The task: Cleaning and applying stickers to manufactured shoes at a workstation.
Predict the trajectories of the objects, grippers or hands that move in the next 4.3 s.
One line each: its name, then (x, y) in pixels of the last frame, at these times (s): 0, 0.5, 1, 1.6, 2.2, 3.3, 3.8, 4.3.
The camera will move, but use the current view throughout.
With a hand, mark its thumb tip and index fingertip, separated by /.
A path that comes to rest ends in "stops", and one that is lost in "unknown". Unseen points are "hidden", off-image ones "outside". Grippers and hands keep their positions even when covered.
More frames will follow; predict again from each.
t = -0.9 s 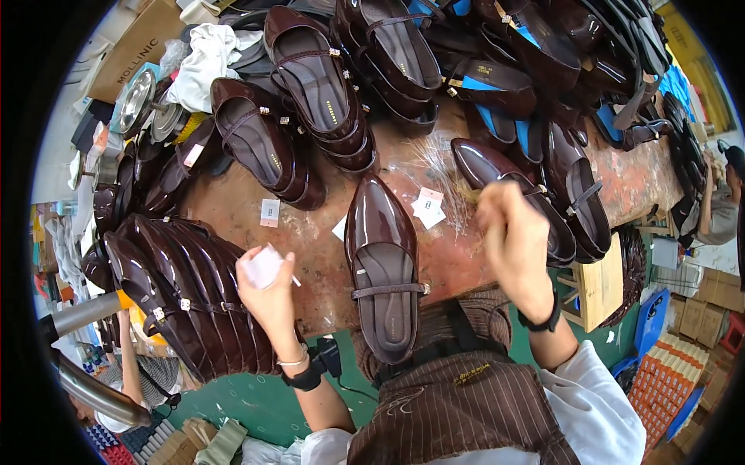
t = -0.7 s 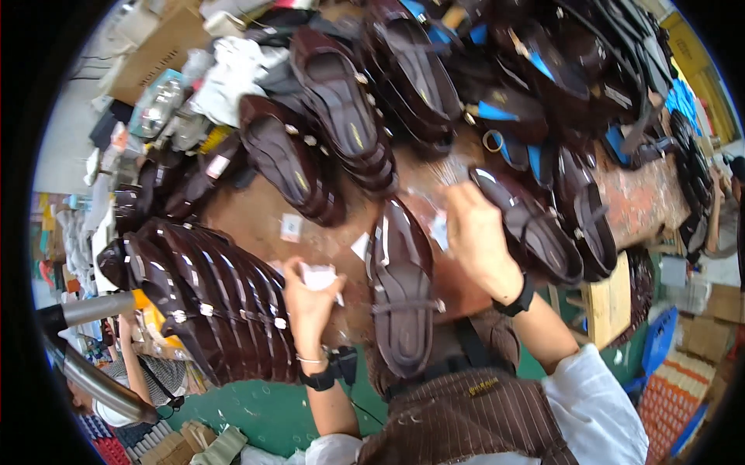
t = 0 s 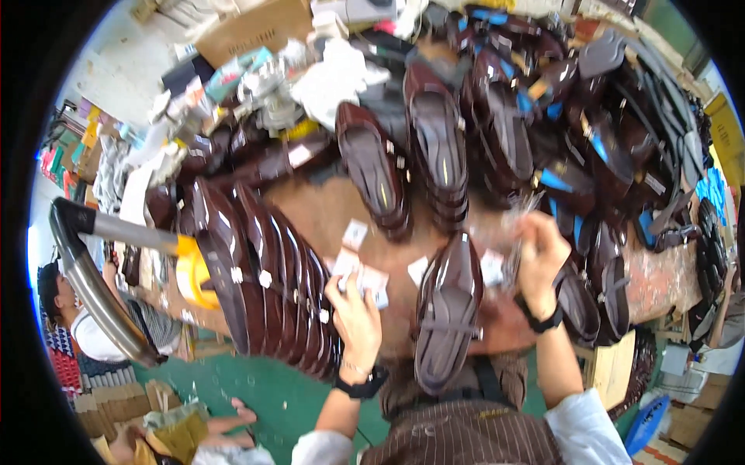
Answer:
single white and pink paper tag: hidden hidden (380, 303) (403, 327) (431, 338) hidden hidden hidden
thin clear plastic tag fastener: (523, 216) (525, 249) (526, 285) (417, 328) (431, 331) hidden hidden hidden
left hand: (372, 293)/(353, 273) (382, 307)/(371, 299) (384, 309)/(373, 295) (395, 335)/(393, 333) (420, 348)/(417, 343) (419, 324)/(424, 294) stops
right hand: (524, 226)/(521, 219) (563, 236)/(560, 224) (529, 290)/(527, 280) (432, 335)/(435, 330) (445, 338)/(442, 328) (438, 325)/(443, 325) stops

